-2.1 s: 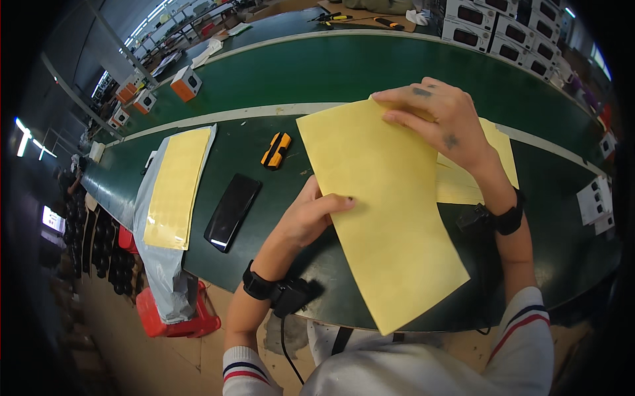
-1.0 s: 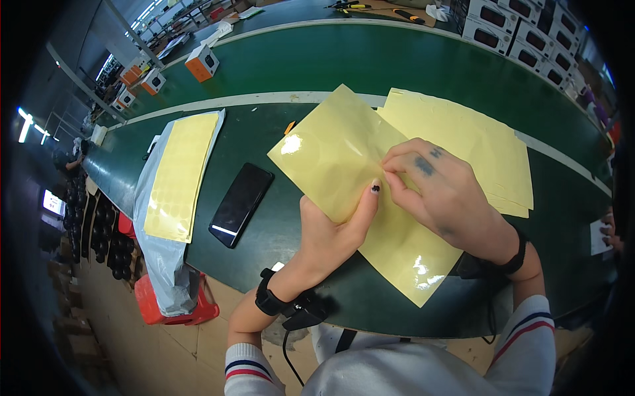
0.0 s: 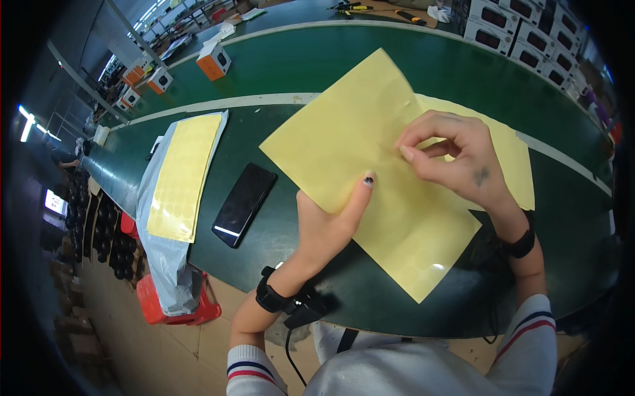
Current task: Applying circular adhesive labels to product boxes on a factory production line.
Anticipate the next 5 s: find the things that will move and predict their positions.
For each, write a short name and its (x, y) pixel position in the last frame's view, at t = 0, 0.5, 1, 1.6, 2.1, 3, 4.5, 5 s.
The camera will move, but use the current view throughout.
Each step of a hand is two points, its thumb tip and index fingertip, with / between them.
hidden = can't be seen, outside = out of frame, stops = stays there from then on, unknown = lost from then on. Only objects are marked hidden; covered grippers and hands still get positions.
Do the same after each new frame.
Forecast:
yellow label backing sheet: (377, 180) (386, 223) (383, 218) stops
small white and orange product box: (213, 62) (213, 62) (213, 62) (223, 51) (234, 56) (417, 266) (403, 284) (397, 289)
clear round adhesive label: (399, 148) (386, 149) (390, 165) (406, 165) (406, 173) (432, 203) hidden hidden
left hand: (368, 177)/(364, 165) (353, 169)/(340, 152) (327, 169)/(291, 136) (234, 54)/(214, 41) (239, 63)/(223, 56) (370, 306)/(405, 278) (395, 303)/(414, 265) (396, 295)/(404, 238)
right hand: (413, 155)/(408, 145) (398, 135)/(390, 139) (399, 151)/(391, 155) (416, 160)/(410, 163) (415, 164)/(409, 165) (453, 191)/(453, 189) (449, 271)/(427, 239) (442, 322)/(416, 290)

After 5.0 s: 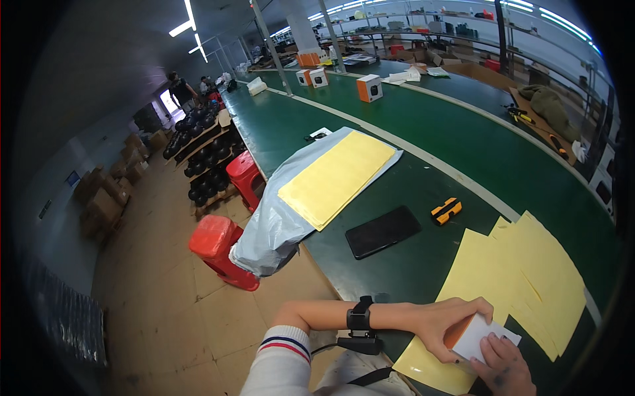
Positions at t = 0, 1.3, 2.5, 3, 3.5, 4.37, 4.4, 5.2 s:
yellow label backing sheet: (466, 292) (466, 292) (466, 292) (466, 292) (466, 292) (479, 322) (481, 321) (488, 322)
left hand: (450, 359)/(485, 320) (432, 351)/(471, 325) (441, 340)/(472, 317) (442, 312)/(457, 278) (461, 309)/(472, 251) (476, 310)/(495, 259) (478, 305)/(494, 253) (500, 284)/(502, 272)

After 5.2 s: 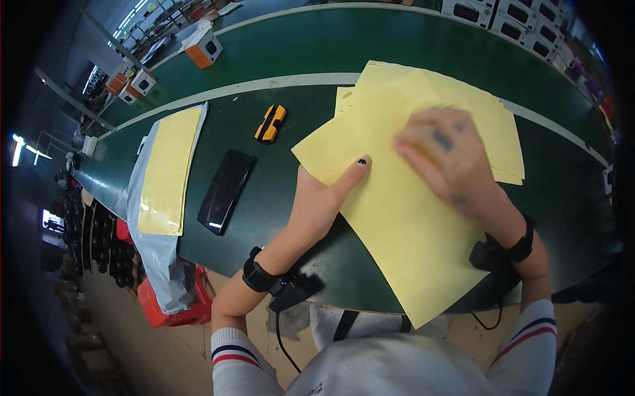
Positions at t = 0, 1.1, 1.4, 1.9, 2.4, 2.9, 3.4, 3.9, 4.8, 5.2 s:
yellow label backing sheet: (395, 203) (376, 187) (377, 191) (375, 184) (384, 188) (391, 191) (371, 182) stops
small white and orange product box: (202, 49) (202, 49) (202, 49) (202, 49) (202, 49) (202, 49) (228, 24) (250, 22) (388, 300) (379, 289)
clear round adhesive label: hidden hidden hidden (363, 153) (367, 149) (410, 121) (393, 161) (399, 171) (416, 157) (427, 149)
left hand: (365, 160)/(363, 144) (354, 162)/(349, 148) (353, 163)/(351, 152) (352, 159)/(350, 146) (355, 158)/(351, 146) (343, 150)/(339, 134) (241, 29)/(223, 11) (257, 40)/(257, 25) (372, 281)/(382, 276) (389, 283)/(404, 245)
right hand: (409, 143)/(411, 113) (379, 161)/(383, 150) (375, 166)/(379, 155) (380, 157)/(382, 147) (380, 152)/(383, 144) (415, 115)/(414, 114) (396, 151)/(393, 159) (403, 157)/(401, 164) (453, 94)/(458, 103) (437, 137)/(444, 135)

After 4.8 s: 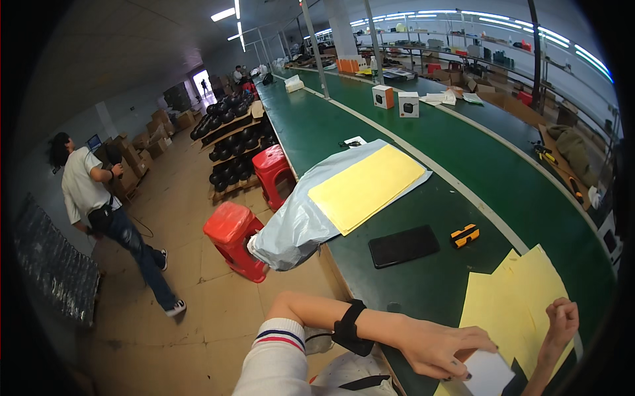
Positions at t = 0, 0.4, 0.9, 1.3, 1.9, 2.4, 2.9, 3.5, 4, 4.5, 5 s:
small white and orange product box: (484, 374) (470, 372) (491, 358) (496, 360) (483, 366) (468, 369) (471, 372) (470, 373) (466, 373) (469, 378) (476, 389)
clear round adhesive label: (517, 329) (527, 328) (507, 337) (494, 349) hidden hidden hidden hidden hidden hidden hidden
left hand: (446, 374)/(458, 374) (445, 384)/(479, 367) (441, 386)/(473, 370) (443, 384)/(476, 369) (443, 392)/(474, 375) (449, 384)/(487, 344) (455, 391)/(502, 345) (447, 388)/(489, 354) (447, 387)/(486, 355) (446, 388)/(485, 355) outside/(500, 363)
right hand: (561, 307)/(559, 314) (537, 325)/(540, 327) (517, 346)/(519, 348) (503, 361)/(507, 360) (488, 393)/(496, 382) outside outside (509, 390)/(502, 389) outside/(499, 350) (464, 392)/(496, 353) outside/(508, 368)

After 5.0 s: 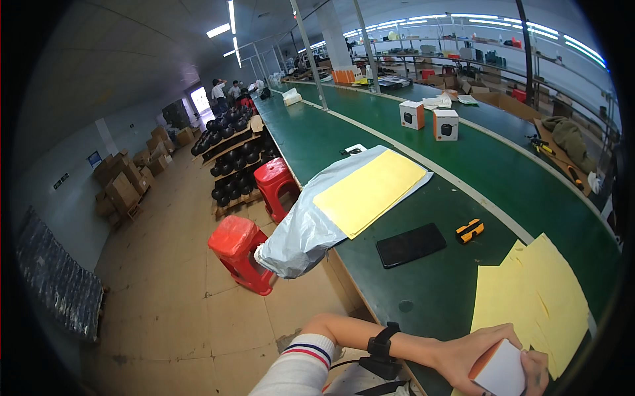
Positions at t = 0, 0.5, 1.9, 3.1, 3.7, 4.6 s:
left hand: outside/(517, 348) (454, 381)/(486, 348) (454, 376)/(484, 345) (463, 383)/(489, 349) (464, 364)/(488, 333) (497, 313)/(513, 276)

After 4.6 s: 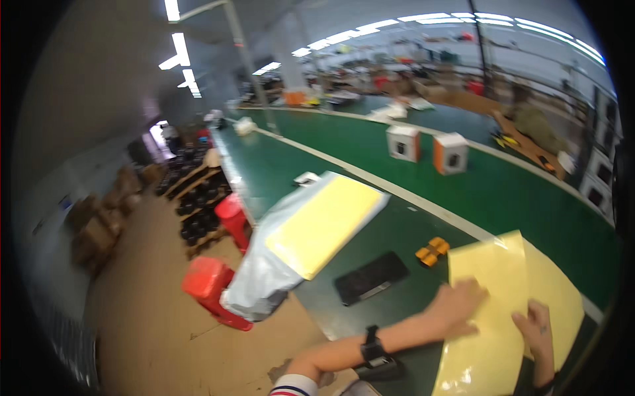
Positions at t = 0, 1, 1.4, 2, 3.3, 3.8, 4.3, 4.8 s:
yellow label backing sheet: (486, 317) (501, 305) (507, 316) (481, 339) (487, 343) (487, 351) stops
clear round adhesive label: hidden hidden hidden hidden (485, 299) (484, 305) (489, 300) (537, 281)
left hand: (472, 328)/(483, 290) (450, 260)/(474, 251) (479, 305)/(483, 295) (471, 306)/(472, 301) (478, 306)/(482, 301) (476, 312)/(480, 305) (476, 311)/(480, 305) (488, 230)/(483, 199)
right hand: (515, 317)/(516, 311) (537, 311)/(537, 304) (548, 284)/(555, 264) (484, 312)/(489, 305) (492, 302)/(497, 298) (490, 313)/(495, 305) (497, 302)/(500, 297) (541, 278)/(540, 279)

